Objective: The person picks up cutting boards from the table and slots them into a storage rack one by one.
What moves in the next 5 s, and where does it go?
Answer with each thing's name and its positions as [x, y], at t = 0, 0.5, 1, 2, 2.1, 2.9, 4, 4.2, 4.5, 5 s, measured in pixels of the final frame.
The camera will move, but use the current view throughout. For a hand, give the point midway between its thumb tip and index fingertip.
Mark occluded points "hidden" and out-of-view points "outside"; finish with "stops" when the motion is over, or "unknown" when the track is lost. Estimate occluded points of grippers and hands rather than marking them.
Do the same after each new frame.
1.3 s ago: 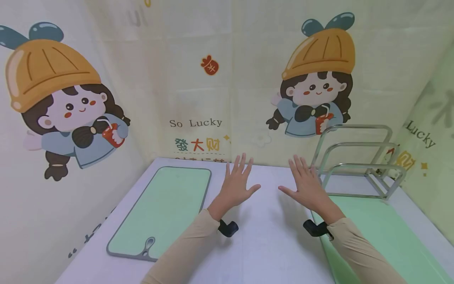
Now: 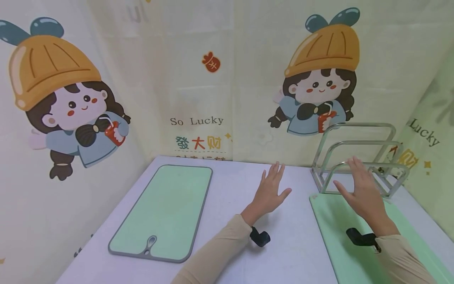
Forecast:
metal wire storage rack: [359, 161] [359, 161] [359, 161] [359, 160] [359, 160] [358, 160] [346, 159] [343, 159] [342, 159] [338, 159]
left hand: [288, 178] [297, 176] [303, 174] [319, 174] [320, 174] [334, 174] [323, 171] [320, 171] [318, 171] [313, 170]
right hand: [344, 171] [373, 168] [392, 166] [411, 164] [411, 165] [409, 168] [393, 168] [391, 168] [389, 168] [385, 169]

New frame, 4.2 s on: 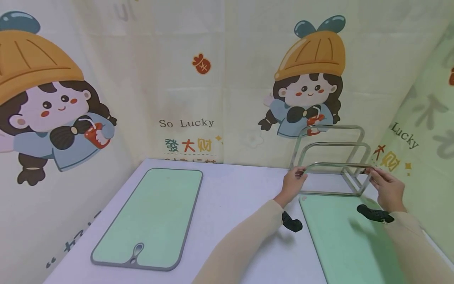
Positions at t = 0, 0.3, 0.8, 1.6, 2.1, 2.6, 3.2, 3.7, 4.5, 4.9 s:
metal wire storage rack: [331, 161] [330, 161] [326, 161] [315, 160] [308, 159] [300, 158] [291, 157] [284, 157] [275, 156] [268, 156]
left hand: [309, 173] [307, 172] [302, 172] [290, 171] [282, 170] [273, 170] [263, 169] [256, 168] [245, 167] [239, 167]
right hand: [375, 169] [374, 169] [369, 171] [356, 170] [347, 170] [337, 169] [326, 167] [319, 167] [307, 167] [301, 166]

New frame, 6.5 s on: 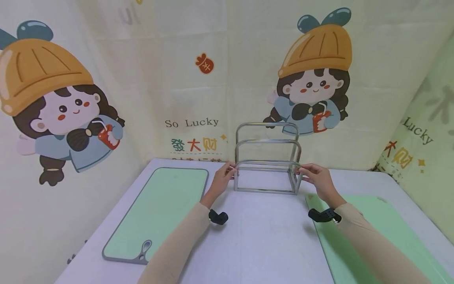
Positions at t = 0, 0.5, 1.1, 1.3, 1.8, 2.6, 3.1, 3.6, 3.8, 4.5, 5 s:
metal wire storage rack: [267, 158] [263, 158] [255, 158] [255, 159] [253, 161] stops
left hand: [237, 170] [233, 168] [224, 169] [223, 170] [221, 174] [220, 176] [220, 176] [219, 176] [218, 173] [246, 179] [284, 197]
right hand: [300, 168] [295, 169] [287, 168] [286, 169] [284, 173] [285, 174] [284, 175] [283, 176] [285, 176] [304, 176] [323, 182]

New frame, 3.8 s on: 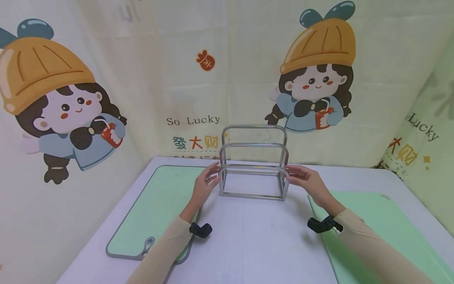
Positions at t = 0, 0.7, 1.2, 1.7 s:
left hand: [219, 171] [248, 177] [286, 195] [308, 206]
right hand: [288, 174] [306, 173] [326, 179] [354, 183]

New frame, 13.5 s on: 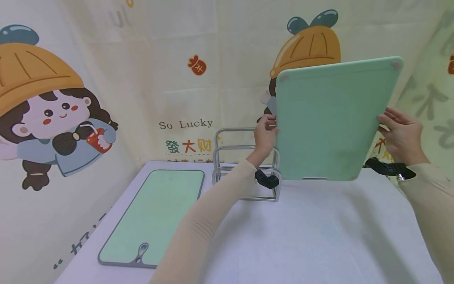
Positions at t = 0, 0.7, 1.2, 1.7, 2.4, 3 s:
large plain green cutting board: [330, 122] [322, 120] [310, 120] [302, 120] [286, 121] [277, 120]
left hand: [280, 122] [273, 119] [263, 119] [255, 118] [242, 118] [234, 117]
right hand: [386, 110] [377, 108] [363, 108] [351, 108] [333, 108] [323, 110]

